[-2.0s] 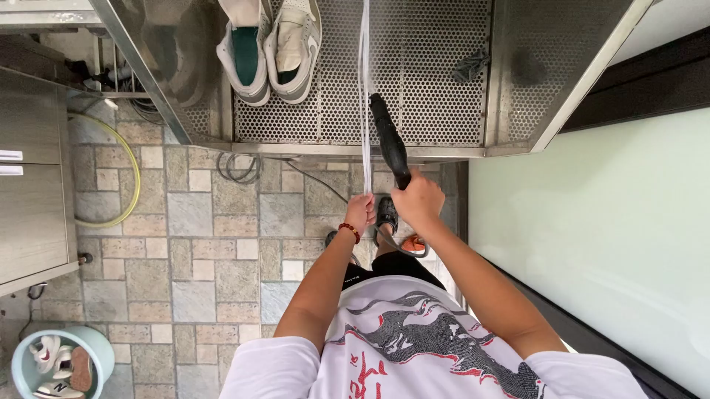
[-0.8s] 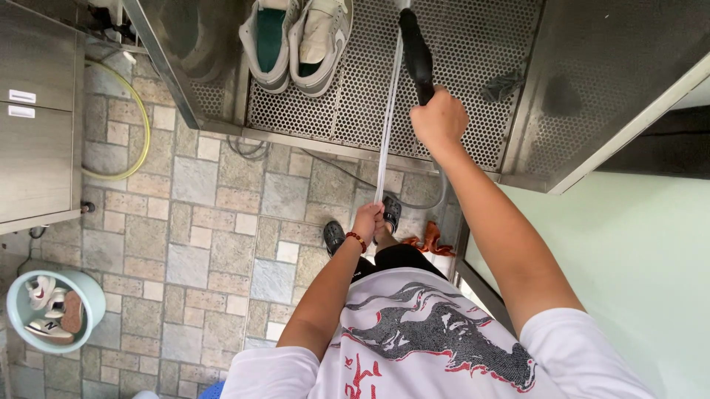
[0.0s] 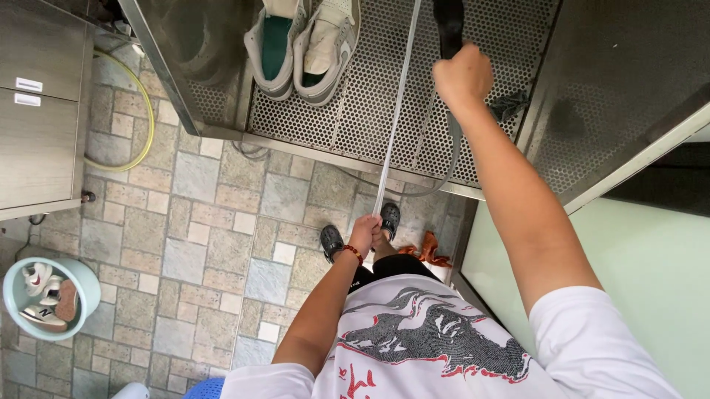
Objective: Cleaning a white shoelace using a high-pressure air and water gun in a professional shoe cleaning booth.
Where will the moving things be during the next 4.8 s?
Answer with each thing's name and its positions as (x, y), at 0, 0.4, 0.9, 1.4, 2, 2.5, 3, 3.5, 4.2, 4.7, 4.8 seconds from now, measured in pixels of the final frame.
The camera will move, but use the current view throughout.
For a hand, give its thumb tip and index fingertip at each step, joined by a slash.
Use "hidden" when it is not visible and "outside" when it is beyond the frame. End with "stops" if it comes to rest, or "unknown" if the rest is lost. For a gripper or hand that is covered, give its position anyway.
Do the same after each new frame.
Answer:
black spray gun: (449, 22) (459, 13) (473, 15) outside outside outside outside outside outside outside outside
white shoelaces: (397, 109) (396, 104) (398, 101) (397, 74) (395, 57) (395, 65) (394, 67) stops
left hand: (378, 216)/(377, 225) (377, 216)/(376, 225) (376, 215)/(375, 224) (366, 206)/(365, 217) (349, 203)/(346, 217) (355, 205)/(354, 216) (353, 205)/(354, 215) (352, 205)/(350, 217) stops
right hand: (451, 67)/(452, 59) (449, 47)/(456, 45) (465, 14)/(472, 19) outside outside outside outside outside outside outside outside

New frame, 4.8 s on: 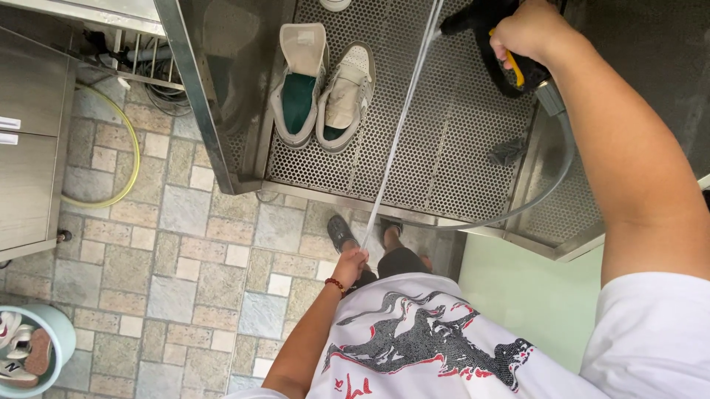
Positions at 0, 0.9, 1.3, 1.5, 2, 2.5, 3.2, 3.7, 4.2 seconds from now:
black spray gun: (496, 24) (428, 222) (406, 264) (407, 263) (407, 242) (405, 220) (395, 214) (402, 218) (407, 200)
white shoelaces: (401, 124) (405, 142) (402, 176) (401, 185) (398, 185) (395, 177) (398, 158) (403, 155) (397, 166)
left hand: (365, 252)/(364, 262) (372, 259)/(373, 268) (379, 270)/(377, 275) (378, 272)/(377, 275) (376, 273)/(373, 277) (373, 265)/(371, 268) (375, 256)/(375, 263) stops
right hand: (501, 48)/(502, 45) (419, 262)/(433, 256) (400, 303)/(409, 298) (401, 303)/(411, 297) (402, 281)/(410, 276) (398, 259)/(408, 254) (393, 251)/(400, 247) (395, 254)/(405, 252) (400, 238)/(411, 234)

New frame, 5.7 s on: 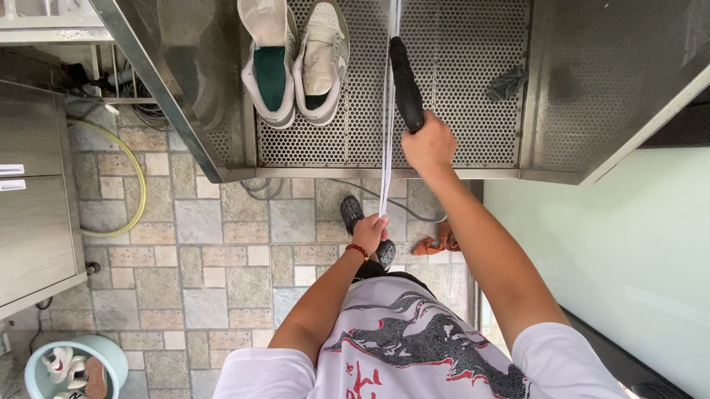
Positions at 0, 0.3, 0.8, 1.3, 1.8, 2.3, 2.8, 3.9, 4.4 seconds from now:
black spray gun: (406, 86) (408, 69) (403, 56) (406, 25) outside outside (405, 176) (444, 307) (434, 323)
white shoelaces: (388, 109) (388, 107) (389, 103) (389, 98) (388, 85) (385, 83) (382, 104) (394, 159) (390, 162)
left hand: (385, 218)/(387, 226) (384, 218)/(386, 225) (383, 217)/(385, 224) (381, 218)/(383, 227) (379, 217)/(381, 225) (375, 217)/(378, 225) (376, 221)/(377, 229) (383, 242)/(390, 240) (388, 238)/(389, 247)
right hand: (410, 132)/(419, 125) (413, 116)/(421, 111) (409, 105)/(416, 99) (413, 78)/(419, 69) (416, 54)/(423, 43) (414, 56)/(423, 44) (412, 214)/(421, 204) (453, 349)/(456, 338) (445, 362)/(451, 352)

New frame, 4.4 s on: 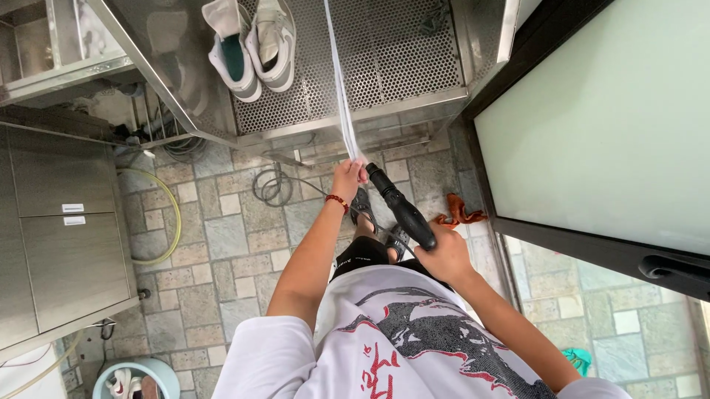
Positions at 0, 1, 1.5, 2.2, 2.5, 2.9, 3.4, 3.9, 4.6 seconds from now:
black spray gun: (402, 208) (399, 216) (390, 188) (414, 193) (442, 207) (443, 215) (448, 202) (451, 208) (459, 218)
white shoelaces: (339, 82) (337, 94) (342, 97) (349, 73) (363, 57) (364, 59) (357, 71) (368, 68) (373, 67)
left hand: (359, 160)/(363, 170) (354, 164)/(358, 174) (361, 167)/(369, 172) (370, 139)/(380, 140) (395, 129)/(405, 128) (399, 134)/(406, 142) (381, 148)/(390, 145) (392, 143)/(402, 148) (405, 137)/(415, 135)
right hand: (420, 246)/(425, 236) (420, 257)/(424, 242) (407, 228)/(414, 221) (425, 242)/(426, 230) (446, 257)/(447, 243) (452, 268)/(460, 254) (457, 255)/(462, 240) (465, 259)/(471, 250) (475, 271)/(481, 257)

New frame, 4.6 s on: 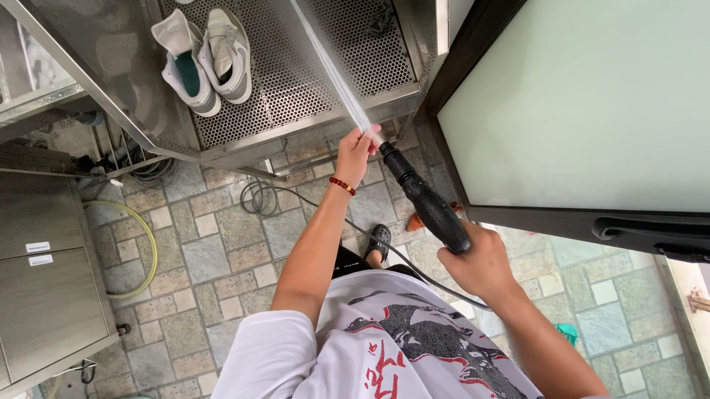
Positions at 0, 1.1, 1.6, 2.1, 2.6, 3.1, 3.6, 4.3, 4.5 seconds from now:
black spray gun: (426, 199) (419, 193) (409, 169) (398, 148) (382, 125) (417, 179) (431, 214) (417, 203) (404, 186)
white shoelaces: (331, 69) (332, 81) (330, 72) (327, 64) (325, 58) (326, 76) (327, 90) stops
left hand: (370, 133)/(380, 130) (368, 141)/(378, 139) (370, 138)/(378, 146) (370, 136)/(375, 147) (368, 138)/(377, 139) (361, 151)/(371, 149) (362, 153)/(370, 162) stops
right hand: (446, 248)/(451, 234) (448, 235)/(449, 223) (435, 211)/(434, 200) (422, 189)/(426, 182) (406, 167)/(413, 159) (443, 223)/(445, 213) (458, 259)/(464, 253) (445, 247)/(446, 230) (431, 229)/(431, 213)

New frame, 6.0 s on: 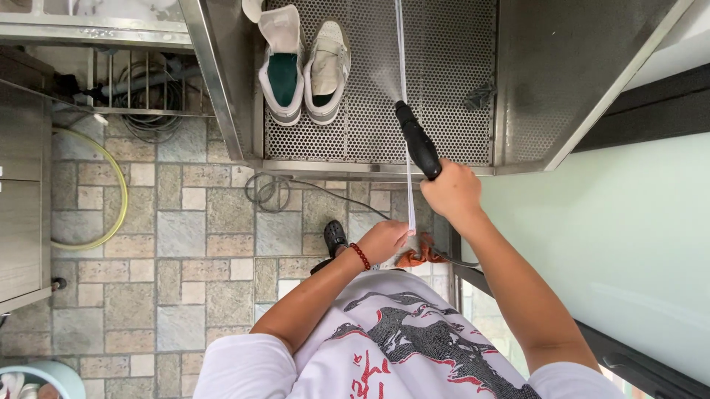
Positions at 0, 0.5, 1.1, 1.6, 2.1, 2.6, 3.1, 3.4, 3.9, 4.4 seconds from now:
black spray gun: (418, 142) (414, 165) (444, 201) (459, 231) (458, 228) (452, 194) (454, 101) (452, 103) (431, 224) (424, 123)
white shoelaces: (404, 102) (393, 108) (392, 115) (398, 122) (397, 131) (397, 127) (396, 123) (396, 122) (395, 115) (394, 110)
left hand: (411, 234)/(404, 238) (384, 235)/(385, 233) (385, 235)/(382, 238) (391, 236)/(389, 238) (393, 239)/(389, 243) (394, 237)/(390, 240) (393, 232)/(390, 235) stops
right hand: (430, 181)/(435, 174) (423, 206)/(431, 201) (450, 243)/(457, 237) (467, 273)/(473, 259) (469, 271)/(473, 258) (463, 236)/(467, 225) (464, 151)/(468, 142) (463, 150)/(468, 141) (442, 261)/(448, 254) (437, 162)/(442, 156)

